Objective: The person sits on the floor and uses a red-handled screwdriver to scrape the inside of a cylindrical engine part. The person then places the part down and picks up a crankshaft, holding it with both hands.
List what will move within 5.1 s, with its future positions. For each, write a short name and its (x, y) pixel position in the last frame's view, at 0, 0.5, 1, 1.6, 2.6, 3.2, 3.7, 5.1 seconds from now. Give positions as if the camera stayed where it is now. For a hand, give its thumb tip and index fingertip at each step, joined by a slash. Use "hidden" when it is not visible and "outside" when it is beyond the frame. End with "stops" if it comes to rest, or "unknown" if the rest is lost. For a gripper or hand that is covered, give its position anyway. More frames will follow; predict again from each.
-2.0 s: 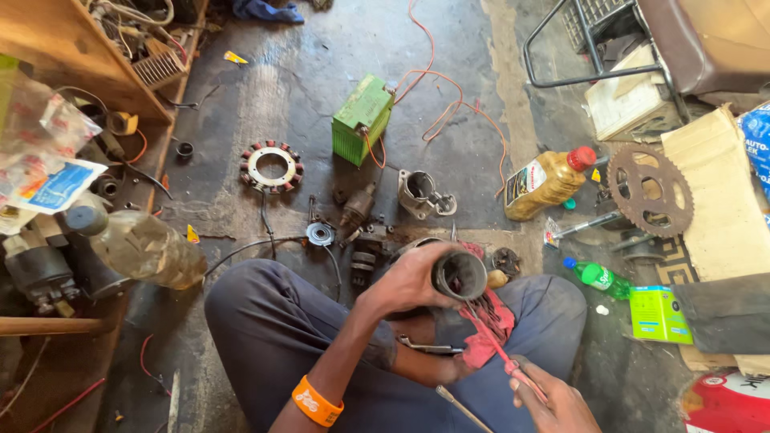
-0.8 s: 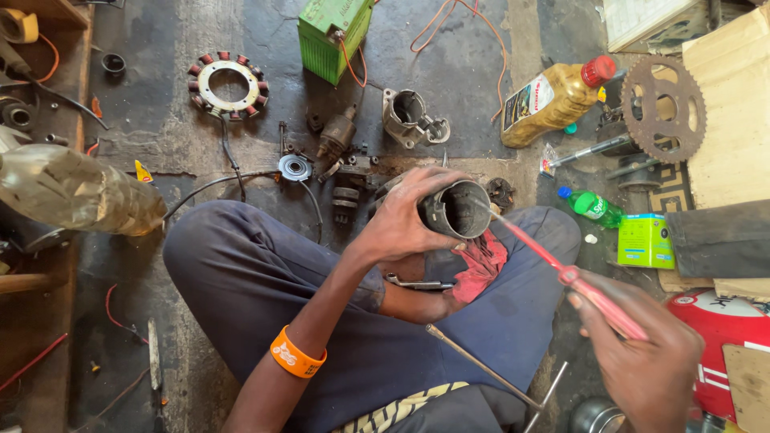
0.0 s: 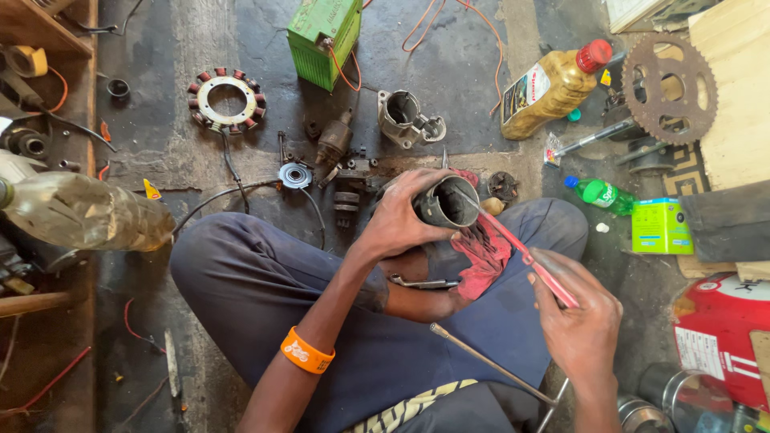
red-handled screwdriver: (519, 247) (508, 248) (501, 235) (505, 246) (506, 239) (486, 237) (478, 230) (482, 246)
left hand: (450, 237)/(447, 176) (460, 227)/(450, 160) (453, 230)/(455, 165) (451, 228)/(448, 169) (451, 230)/(443, 160) (450, 230)/(442, 166) (452, 231)/(445, 167) (452, 227)/(451, 167)
right hand: (537, 276)/(536, 254) (519, 273)/(519, 246) (516, 256)/(519, 237) (524, 254)/(524, 238) (511, 258)/(499, 230) (504, 256)/(504, 237) (487, 254)/(480, 235) (499, 253)/(499, 234)

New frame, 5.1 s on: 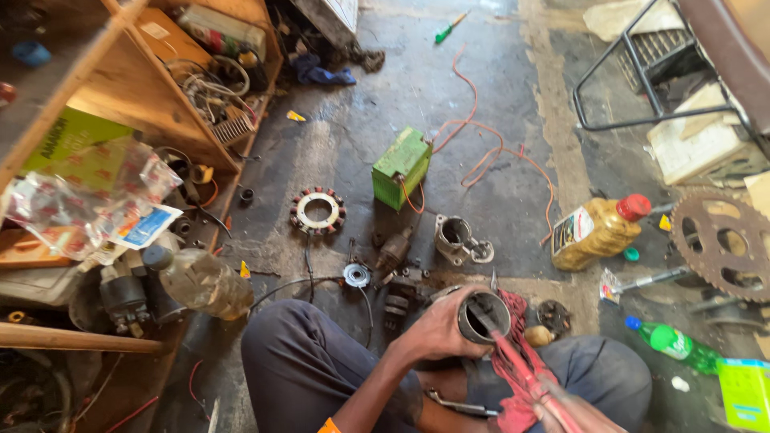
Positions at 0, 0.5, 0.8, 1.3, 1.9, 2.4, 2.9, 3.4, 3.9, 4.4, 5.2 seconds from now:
hollow cylindrical metal housing: (484, 318) (481, 317) (490, 328) (499, 332) (501, 339) (500, 340) (491, 337) (494, 340) (495, 335) (488, 319) (490, 317)
red-handled screwdriver: (529, 379) (576, 380) (559, 388) (575, 412) (584, 401) (559, 389) (561, 408) (578, 399) (587, 408) (598, 428) (563, 384)
left hand: (488, 350)/(489, 293) (486, 348)/(490, 294) (490, 361)/(504, 305) (495, 365)/(509, 305) (494, 369)/(512, 311) (489, 371)/(513, 312) (489, 376)/(506, 316) (489, 374)/(504, 314) (494, 375)/(504, 307) (487, 353)/(490, 290) (488, 355)/(493, 287)
right hand: (548, 391)/(547, 369) (611, 423)/(632, 398) (546, 402)/(561, 395) (581, 410)/(575, 386) (586, 411)/(575, 401) (566, 403)/(559, 383) (565, 416)/(554, 401) (585, 395)/(571, 391) (609, 415)/(593, 398) outside/(603, 430) (577, 396)/(573, 376)

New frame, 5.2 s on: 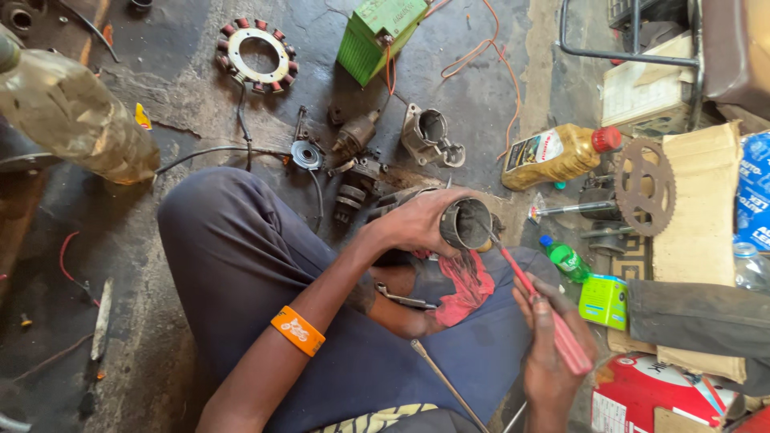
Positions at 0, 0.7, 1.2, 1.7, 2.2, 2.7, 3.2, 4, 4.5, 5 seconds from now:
red-handled screwdriver: (532, 292) (532, 287) (516, 282) (511, 280) (509, 294) (510, 285) (508, 287) (523, 290) (505, 280) (515, 282)
left hand: (455, 258)/(477, 194) (451, 258)/(476, 194) (452, 257)/(477, 194) (451, 255)/(476, 196) (451, 256)/(478, 197) (455, 257)/(487, 212) (454, 256)/(488, 209) (451, 259)/(487, 209) (456, 261)/(489, 212) (454, 262)/(489, 217)
right hand: (545, 304)/(541, 286) (543, 296)/(537, 286) (524, 294)/(517, 282) (519, 295)/(511, 284) (512, 302)/(501, 292) (523, 295)/(514, 285) (517, 286)/(506, 275) (519, 290)/(520, 274) (503, 295)/(504, 275) (507, 287)/(507, 274)

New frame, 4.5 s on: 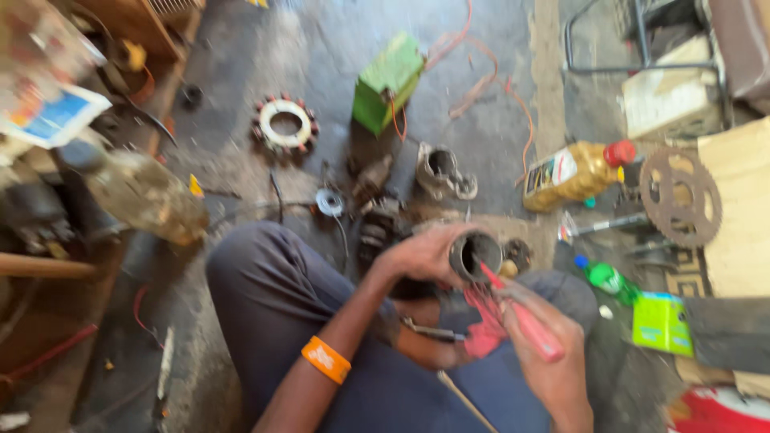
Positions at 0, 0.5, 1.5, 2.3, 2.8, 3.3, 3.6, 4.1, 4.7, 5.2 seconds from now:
hollow cylindrical metal housing: (475, 256) (477, 255) (476, 254) (480, 261) stops
red-handled screwdriver: (511, 303) (530, 305) (530, 302) (563, 313) (567, 315) (542, 353) (539, 356) (585, 348) (539, 335) (543, 323)
left hand: (465, 288)/(492, 237) (462, 289)/(492, 243) (465, 287)/(496, 237) (464, 293)/(497, 243) stops
right hand: (511, 318)/(510, 298) (522, 311)/(520, 298) (531, 316)/(531, 299) (580, 321)/(568, 311) (580, 320)/(565, 313) (547, 345)/(533, 337) (539, 355)/(532, 350) (594, 358)/(578, 348) (540, 327)/(532, 318) (553, 330)/(541, 321)

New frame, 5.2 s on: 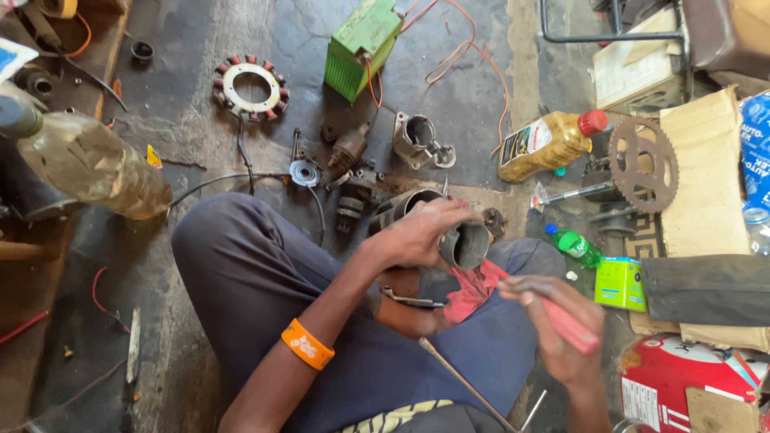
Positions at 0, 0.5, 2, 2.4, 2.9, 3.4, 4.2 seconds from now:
hollow cylindrical metal housing: (464, 243) (453, 203) (471, 228) (465, 221) (466, 228) stops
red-handled screwdriver: (529, 298) (562, 311) (530, 275) (527, 278) (490, 297) (516, 282) (513, 292)
left hand: (449, 279)/(481, 224) (461, 240)/(451, 180) (470, 263)/(472, 200) (464, 259)/(471, 200) (460, 258)/(470, 196) (460, 260)/(468, 197) (460, 264)/(470, 203)
right hand: (539, 305)/(527, 297) (573, 310)/(559, 302) (540, 276)/(530, 264) (546, 282)/(530, 270) (493, 288)/(486, 278) (511, 283)/(501, 274) (532, 300)/(520, 290)

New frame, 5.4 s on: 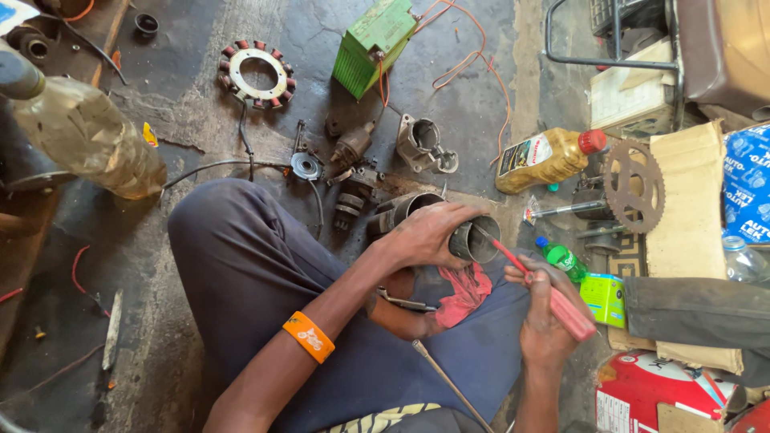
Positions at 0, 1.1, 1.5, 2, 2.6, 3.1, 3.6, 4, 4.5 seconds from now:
hollow cylindrical metal housing: (475, 238) (476, 239) (504, 316) (507, 334) (500, 310) (497, 292) (482, 277) (490, 278) (492, 281)
red-handled screwdriver: (534, 279) (594, 348) (539, 326) (551, 331) (560, 345) (572, 366) (551, 363) (553, 368) (523, 361)
left hand: (465, 269)/(488, 208) (485, 270)/(486, 201) (512, 336)/(518, 272) (511, 362)/(522, 281) (506, 329)/(515, 264) (492, 316)/(502, 248) (487, 306)/(489, 229) (487, 295)/(488, 228) (472, 278)/(485, 242)
right hand: (545, 271)/(533, 260) (631, 351)/(610, 348) (550, 325)/(542, 317) (540, 320)/(531, 315) (641, 376)/(619, 351) (706, 417)/(680, 372) (620, 424)/(571, 382) (584, 412)/(574, 374) (541, 369)/(522, 349)

